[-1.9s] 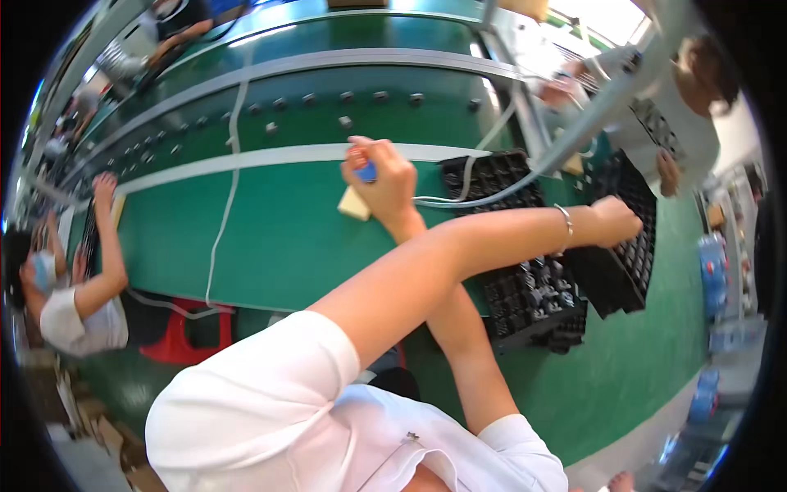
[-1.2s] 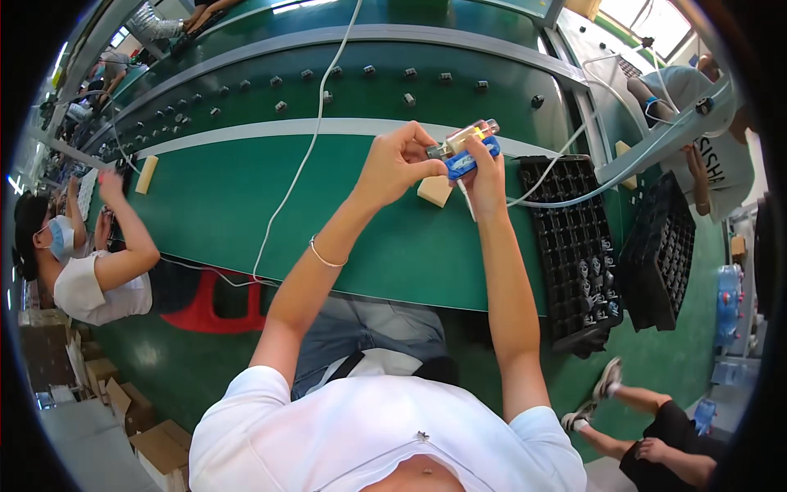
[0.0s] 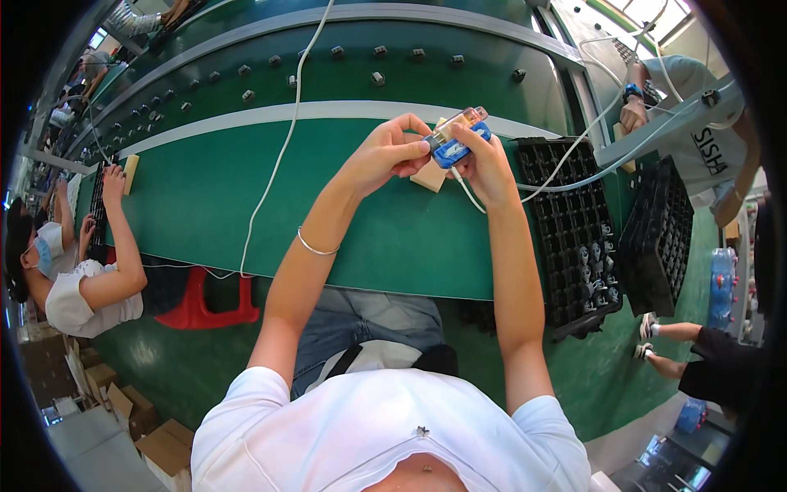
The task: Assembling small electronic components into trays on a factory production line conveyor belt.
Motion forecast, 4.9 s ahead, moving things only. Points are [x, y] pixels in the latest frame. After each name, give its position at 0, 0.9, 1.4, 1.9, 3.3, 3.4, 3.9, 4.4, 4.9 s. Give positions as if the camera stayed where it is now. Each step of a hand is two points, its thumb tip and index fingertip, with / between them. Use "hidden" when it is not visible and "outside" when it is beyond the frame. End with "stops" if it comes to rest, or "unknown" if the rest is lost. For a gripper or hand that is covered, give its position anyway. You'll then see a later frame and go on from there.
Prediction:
blue handheld tester with clear tube and cable: [459, 139] [456, 142] [456, 143] [456, 108] [431, 138] [444, 136] [496, 117] [458, 131] [486, 136]
small gray electronic component: [432, 143] hidden hidden hidden [393, 87] stops
small gray electronic component: hidden hidden hidden hidden hidden hidden [454, 102] [428, 130] [459, 139]
left hand: [432, 143]/[426, 139] [401, 134]/[408, 142] [412, 145]/[418, 153] [415, 143]/[418, 154] [668, 225]/[669, 218] [667, 230]/[666, 221] [459, 117]/[445, 97] [433, 141]/[415, 131] [409, 110]/[409, 116]
right hand: [456, 127]/[442, 130] [443, 151]/[459, 135] [441, 152]/[459, 137] [435, 119]/[449, 112] [412, 134]/[419, 111] [421, 130]/[431, 112] [505, 107]/[491, 103] [463, 118]/[446, 120] [472, 135]/[480, 123]

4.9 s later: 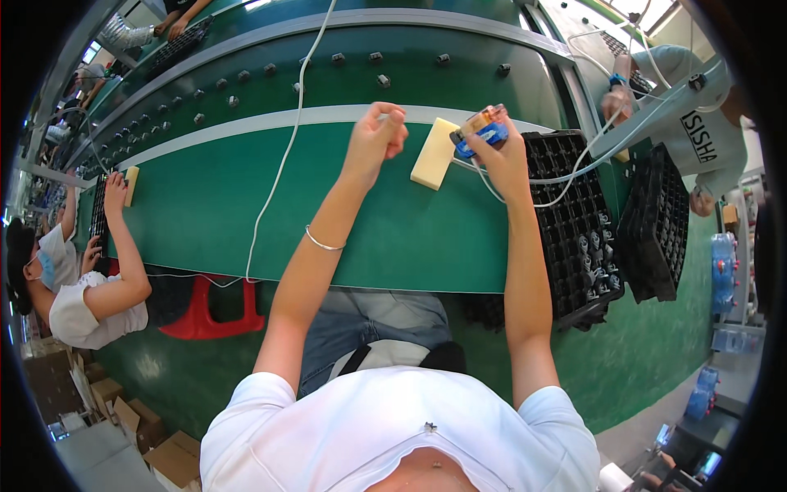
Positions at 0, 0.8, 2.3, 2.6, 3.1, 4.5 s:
blue handheld tester with clear tube and cable: [482, 133] [456, 140] [452, 141] [450, 141] [451, 139] [421, 146]
small gray electronic component: [456, 138] hidden hidden hidden hidden [397, 85]
left hand: [406, 111]/[406, 118] [421, 141]/[422, 149] [423, 142]/[423, 150] [422, 142]/[422, 150] [423, 142]/[423, 149] [625, 179]/[623, 177]
right hand: [469, 133]/[475, 121] [444, 153]/[456, 133] [442, 153]/[455, 134] [441, 153]/[455, 136] [441, 154]/[456, 135] [422, 142]/[425, 109]

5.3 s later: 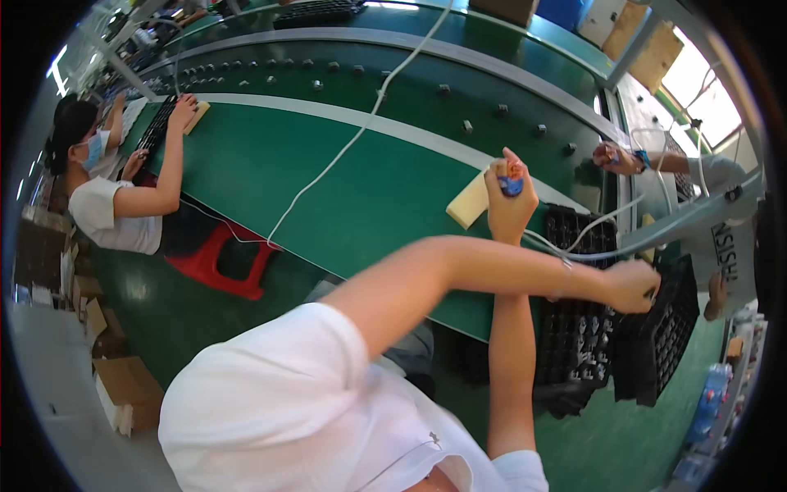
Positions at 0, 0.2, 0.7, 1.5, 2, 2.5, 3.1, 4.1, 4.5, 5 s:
blue handheld tester with clear tube and cable: [510, 180] [509, 166] [478, 182] [477, 183] [484, 190] [483, 190] [484, 188] [487, 188] [491, 168] [479, 114]
small gray electronic component: hidden [570, 204] [447, 172] [453, 173] hidden hidden hidden hidden hidden hidden
left hand: [640, 300]/[645, 294] [568, 221]/[574, 207] [442, 161]/[446, 169] [447, 157]/[452, 165] [453, 178]/[450, 191] [465, 223]/[444, 224] [464, 226]/[445, 225] unknown
right hand: [489, 168]/[502, 154] [513, 165]/[522, 160] [471, 173]/[471, 168] [469, 179]/[465, 176] [473, 201]/[491, 183] [472, 202]/[488, 187] [475, 201]/[490, 188] [476, 199]/[492, 186] [475, 173]/[491, 161] [469, 127]/[481, 116]

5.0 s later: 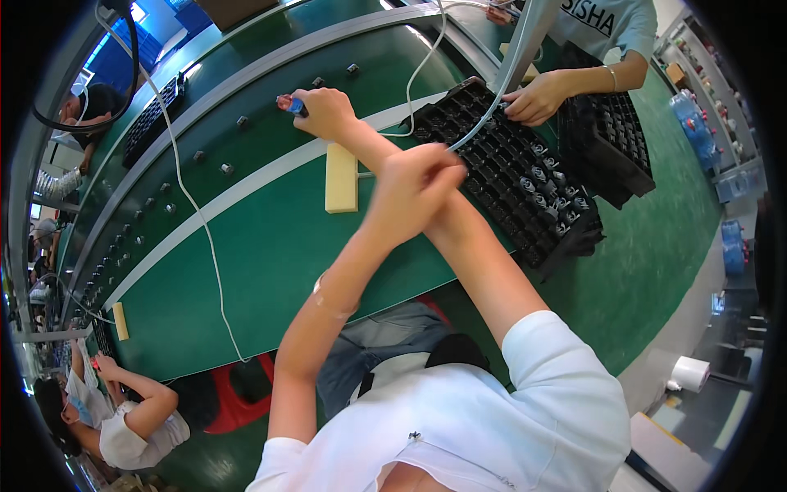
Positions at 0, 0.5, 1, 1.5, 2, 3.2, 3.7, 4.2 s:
blue handheld tester with clear tube and cable: [293, 106] [295, 175] [393, 83] [350, 158] [369, 136] [333, 163] [342, 159] [327, 151]
small gray electronic component: hidden hidden [398, 158] [305, 194] [332, 164] hidden hidden hidden
left hand: [452, 171]/[448, 172] [491, 123]/[490, 122] [419, 159]/[406, 129] [325, 190]/[315, 187] [324, 179]/[316, 185] [495, 111]/[491, 107] [523, 120]/[517, 105] [383, 160]/[393, 149]
right hand: [294, 124]/[295, 106] [295, 179]/[279, 156] [372, 88]/[362, 88] [339, 153]/[332, 149] [350, 150]/[351, 135] [333, 177]/[337, 157] stops

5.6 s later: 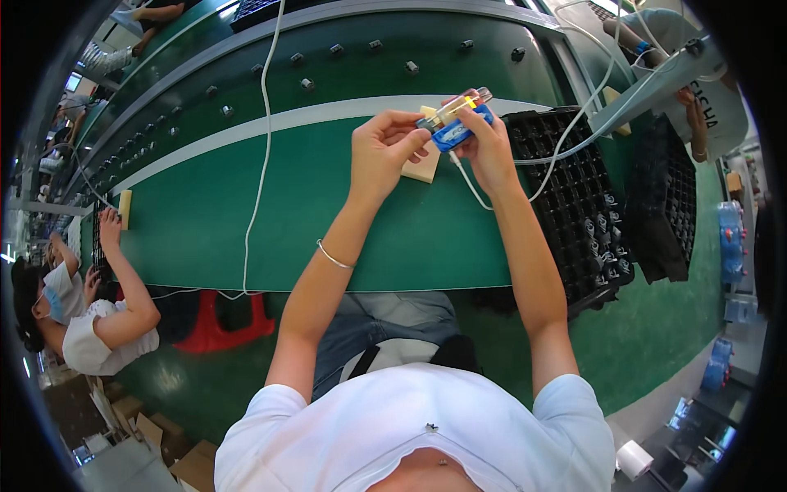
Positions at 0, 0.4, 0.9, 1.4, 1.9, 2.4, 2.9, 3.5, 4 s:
blue handheld tester with clear tube and cable: [461, 121] [453, 127] [443, 129] [443, 128] [440, 128] [443, 125] [440, 127] [446, 128] [439, 127]
small gray electronic component: [427, 124] [428, 132] [426, 137] hidden hidden hidden hidden [426, 140] hidden
left hand: [427, 131]/[422, 119] [429, 137]/[423, 129] [370, 119]/[377, 123] [419, 199]/[410, 197] stops
right hand: [463, 108]/[445, 105] [457, 117]/[439, 118] [429, 140]/[443, 118] [431, 140]/[443, 118] [430, 142]/[442, 120] [432, 141]/[445, 122] [430, 143]/[443, 121] [436, 140]/[449, 122] [432, 145]/[446, 123]

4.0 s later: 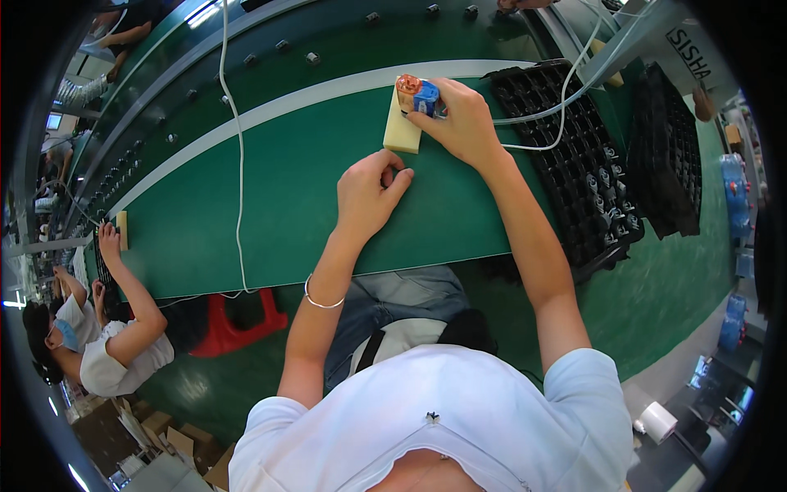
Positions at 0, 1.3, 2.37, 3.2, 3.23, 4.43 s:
blue handheld tester with clear tube and cable: [418, 96] [414, 111] [447, 98] [433, 103] [434, 101] [419, 92]
small gray electronic component: hidden [387, 132] [407, 136] [404, 121] [403, 120] hidden
left hand: [406, 173]/[397, 171] [393, 139]/[389, 155] [407, 141]/[408, 154] [410, 128]/[400, 143] [409, 127]/[400, 142] [395, 147]/[395, 155]
right hand: [413, 115]/[425, 91] [411, 109]/[396, 106] [466, 81]/[424, 88] [425, 107]/[415, 104] [426, 105]/[415, 103] [411, 107]/[427, 92]

